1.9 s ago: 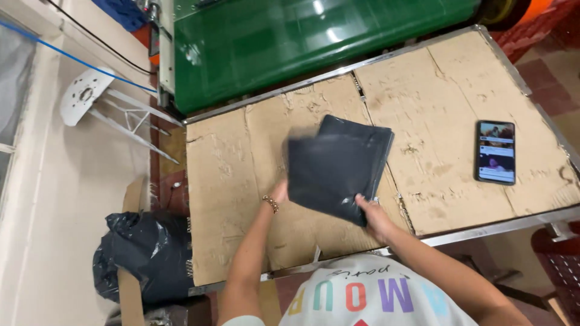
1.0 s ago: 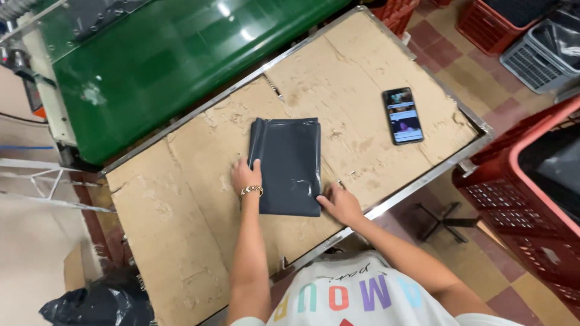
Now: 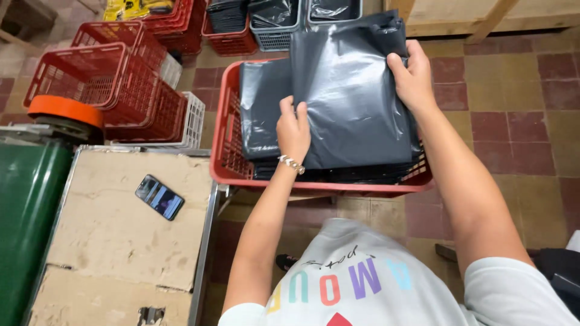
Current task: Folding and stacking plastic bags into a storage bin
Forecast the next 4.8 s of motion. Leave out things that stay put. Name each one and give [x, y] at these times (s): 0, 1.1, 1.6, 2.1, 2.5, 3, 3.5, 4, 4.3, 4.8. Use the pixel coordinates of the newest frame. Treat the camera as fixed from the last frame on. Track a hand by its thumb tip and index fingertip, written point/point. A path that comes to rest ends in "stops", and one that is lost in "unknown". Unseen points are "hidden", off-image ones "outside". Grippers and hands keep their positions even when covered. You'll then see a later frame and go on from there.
folded black plastic bag: [352, 95] [364, 105] [367, 106] hidden hidden hidden hidden hidden hidden hidden
left hand: [300, 106]/[292, 100] [404, 112]/[376, 77] [380, 129]/[363, 98] [227, 298]/[222, 293] outside outside outside outside stops
right hand: [391, 58]/[393, 56] [397, 78]/[399, 59] [399, 74]/[403, 50] [228, 203]/[217, 194] [135, 302]/[130, 296] [127, 310]/[119, 294] [116, 311]/[108, 292] [114, 308]/[104, 283] stops

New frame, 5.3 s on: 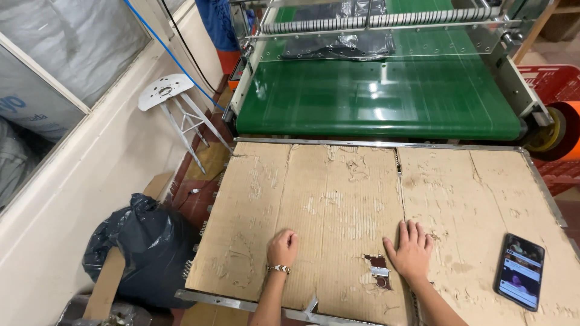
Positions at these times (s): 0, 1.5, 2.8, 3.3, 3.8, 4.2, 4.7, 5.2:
black plastic bag: [337, 40] [337, 40] [315, 188] [333, 168] [339, 193] [344, 194] [341, 193] [337, 199]
left hand: [293, 235]/[294, 238] [306, 141]/[321, 142] [255, 151]/[260, 152] [253, 225]/[245, 239] [250, 260]/[243, 263] [240, 270]/[237, 274] [250, 271]/[248, 278] [247, 269]/[245, 275]
right hand: [384, 238]/[402, 221] [383, 246]/[397, 228] [465, 243]/[456, 223] [430, 226]/[427, 226] [443, 262]/[444, 259] [460, 267]/[456, 263] [448, 261]/[445, 258] [446, 276]/[449, 278]

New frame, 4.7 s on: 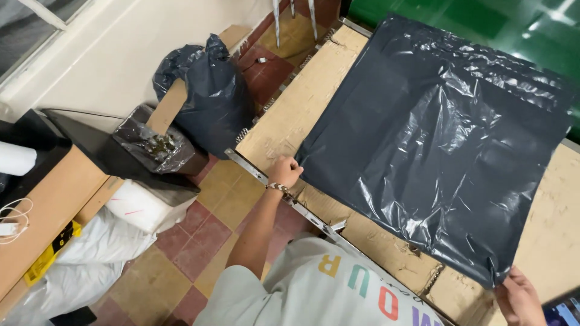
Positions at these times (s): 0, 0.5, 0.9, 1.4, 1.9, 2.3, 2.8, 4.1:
black plastic bag: [440, 145] [433, 150] [430, 156] [424, 179] [426, 181] [422, 171] [414, 159] [406, 191]
left hand: [301, 167]/[297, 172] [301, 165]/[297, 168] [298, 165]/[296, 159] [293, 172]/[295, 165] [349, 182]/[346, 151] [412, 162]/[424, 139] [435, 139]/[446, 119] [365, 94]/[376, 83]
right hand: [501, 268]/[499, 264] [493, 280]/[493, 282] [482, 282]/[490, 284] [473, 303]/[491, 298] [431, 245]/[456, 234] [439, 175]/[460, 160] [516, 144]/[556, 153] [526, 193]/[513, 172]

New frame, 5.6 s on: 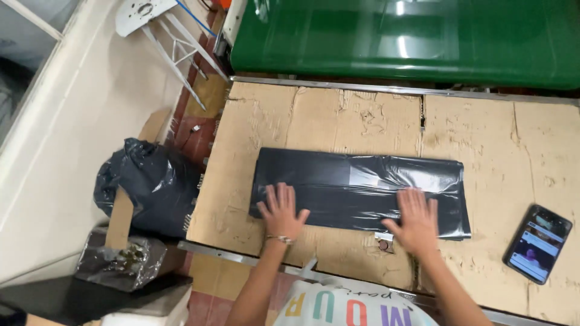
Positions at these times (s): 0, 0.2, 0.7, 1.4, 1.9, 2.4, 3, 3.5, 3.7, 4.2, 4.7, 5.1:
black plastic bag: [361, 193] [360, 192] [354, 188] [360, 216] [384, 203] [382, 199] outside outside outside outside outside outside
left hand: [309, 211]/[293, 186] [325, 188]/[307, 165] [300, 176]/[280, 152] [341, 230]/[339, 231] [343, 194]/[336, 195] [375, 185]/[366, 178] outside outside outside outside outside [418, 323]/[418, 324]
right hand: [381, 219]/[399, 189] [371, 194]/[391, 170] [414, 176]/[441, 155] [343, 264]/[343, 255] [396, 247]/[395, 249] [392, 259]/[400, 253] outside outside outside outside outside outside

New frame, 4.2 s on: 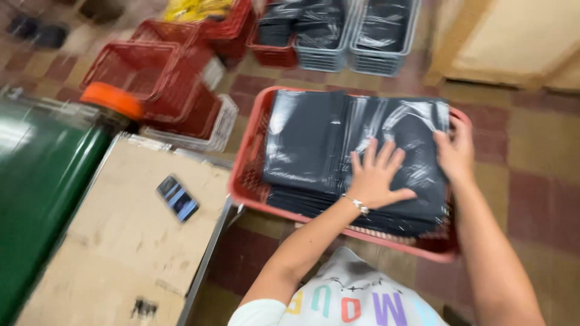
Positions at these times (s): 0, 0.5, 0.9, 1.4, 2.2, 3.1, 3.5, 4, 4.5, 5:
black plastic bag: [399, 163] [379, 179] [379, 179] hidden hidden hidden hidden hidden hidden hidden
left hand: [413, 196]/[401, 152] [229, 273]/[234, 271] outside outside outside outside outside [69, 325]/[70, 324] outside/[23, 313] outside
right hand: [435, 130]/[446, 117] [354, 173]/[353, 156] [185, 233]/[179, 220] [197, 226]/[196, 217] [189, 219]/[175, 210] [191, 199]/[179, 196] [168, 221]/[155, 219] [124, 299]/[118, 289] [133, 292]/[125, 283] [128, 282]/[125, 269]

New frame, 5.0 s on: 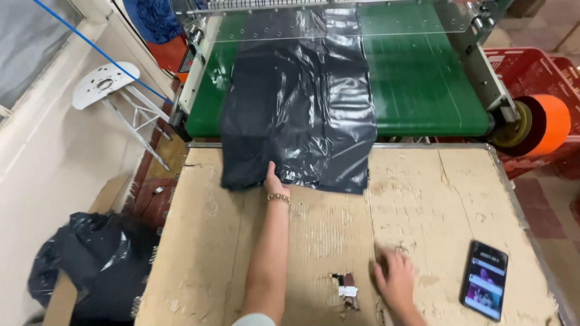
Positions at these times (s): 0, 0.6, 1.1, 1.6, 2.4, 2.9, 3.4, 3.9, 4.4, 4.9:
black plastic bag: [299, 109] [282, 254] [306, 201] [298, 205] [302, 213] [307, 212] [309, 214] [313, 233] [307, 232] [312, 231]
left hand: [273, 161]/[275, 163] [170, 319]/[163, 324] [228, 194]/[211, 176] [210, 288]/[206, 300] [211, 275]/[214, 268] [211, 298]/[208, 293] [210, 297]/[210, 298] [214, 312]/[201, 324] [320, 231]/[310, 206] [316, 218]/[309, 196]
right hand: [375, 264]/[380, 249] [390, 312]/[395, 304] [396, 218]/[394, 219] [406, 256]/[417, 240] [406, 266]/[412, 268] [470, 290]/[480, 278] [402, 295]/[417, 284] [421, 322]/[422, 308] [360, 195]/[380, 179] [362, 167]/[377, 159]

